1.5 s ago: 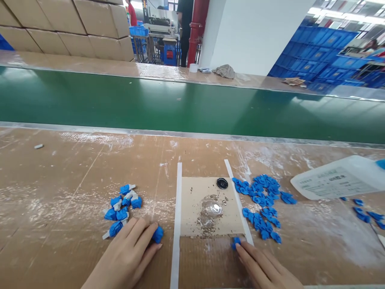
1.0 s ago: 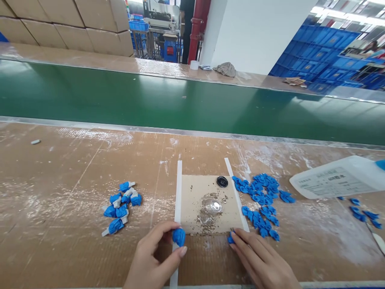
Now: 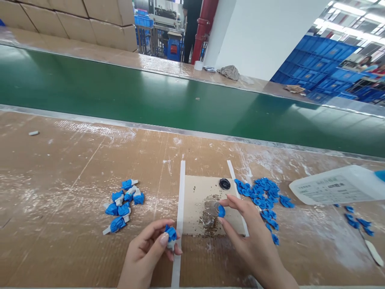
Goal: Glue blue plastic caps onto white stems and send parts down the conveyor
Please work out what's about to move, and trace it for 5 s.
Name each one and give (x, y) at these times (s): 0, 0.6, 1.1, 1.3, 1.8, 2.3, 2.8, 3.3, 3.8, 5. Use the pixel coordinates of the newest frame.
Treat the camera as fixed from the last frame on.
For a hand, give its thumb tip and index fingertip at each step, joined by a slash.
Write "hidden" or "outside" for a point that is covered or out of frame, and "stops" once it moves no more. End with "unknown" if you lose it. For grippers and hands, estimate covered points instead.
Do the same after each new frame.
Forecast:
blue and white plastic stem part: (171, 236) (187, 242) (208, 261) (208, 259) (167, 247) (68, 223) (78, 200) stops
blue plastic cap: (221, 211) (227, 233) (221, 254) (216, 254) hidden hidden hidden hidden hidden hidden
blue and white plastic stem part: (139, 197) (139, 197) (139, 197) (139, 197) (139, 197) (139, 197) (148, 202) (157, 206) (194, 245) (204, 253)
blue plastic cap: hidden hidden hidden hidden hidden hidden hidden hidden (236, 220) (212, 248)
left hand: (168, 230)/(172, 225) (184, 234)/(187, 227) (205, 249)/(203, 236) (206, 249)/(203, 235) (174, 247)/(170, 232) (84, 229)/(82, 215) (130, 206)/(148, 198) (152, 209)/(164, 203) (192, 230)/(195, 231) (200, 240)/(196, 229)
right hand: (226, 215)/(226, 196) (238, 238)/(229, 212) (234, 264)/(222, 230) (218, 268)/(218, 233) (253, 228)/(249, 219) (256, 232)/(247, 222) (264, 238)/(254, 228) (272, 237)/(246, 227) (242, 224)/(241, 204) (218, 255)/(219, 225)

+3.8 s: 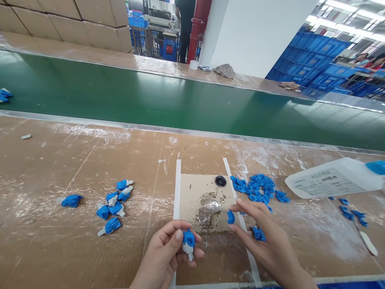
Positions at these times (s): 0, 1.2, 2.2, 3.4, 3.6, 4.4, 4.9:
blue and white plastic stem part: (189, 242) (199, 250) (75, 203) (66, 201) stops
blue plastic cap: (231, 217) (207, 245) hidden hidden hidden hidden hidden
blue and white plastic stem part: (103, 212) (103, 212) (103, 212) (110, 231) (148, 238) (175, 226) (186, 240)
blue plastic cap: hidden hidden hidden (256, 217) (256, 217) (257, 224) (220, 207)
left hand: (187, 228)/(191, 229) (195, 238)/(192, 227) (82, 209)/(91, 199) (109, 228)/(108, 218) (152, 239)/(153, 229) (176, 230)/(175, 217) (188, 242)/(185, 228)
right hand: (237, 221)/(235, 201) (213, 252)/(214, 222) (245, 219)/(240, 207) (260, 216)/(259, 215) (270, 221)/(265, 216) (263, 226)/(253, 219) (225, 213)/(217, 200)

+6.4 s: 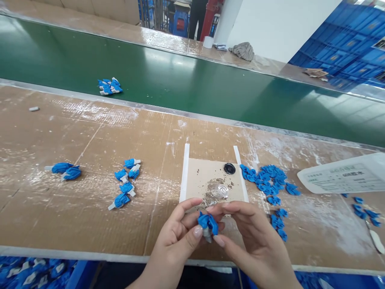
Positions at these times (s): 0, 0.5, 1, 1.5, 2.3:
blue and white plastic stem part: (205, 225) (202, 230) (204, 238) (204, 239) (202, 249)
blue plastic cap: (213, 225) (205, 227) (209, 238) (209, 240) (205, 255)
left hand: (203, 224)/(204, 202) (213, 244)/(207, 205) (216, 256)/(213, 227) (213, 252)/(216, 232) (205, 240)/(211, 247)
right hand: (220, 235)/(224, 210) (218, 246)/(211, 225) (217, 244)/(211, 241) (216, 239)/(215, 244) (220, 247)/(204, 255)

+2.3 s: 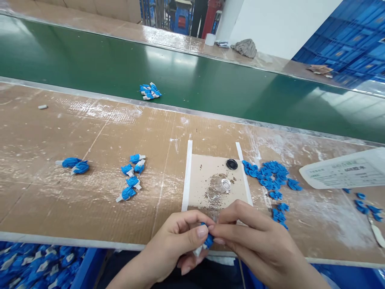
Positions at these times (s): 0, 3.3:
blue and white plastic stem part: (205, 239) (164, 150)

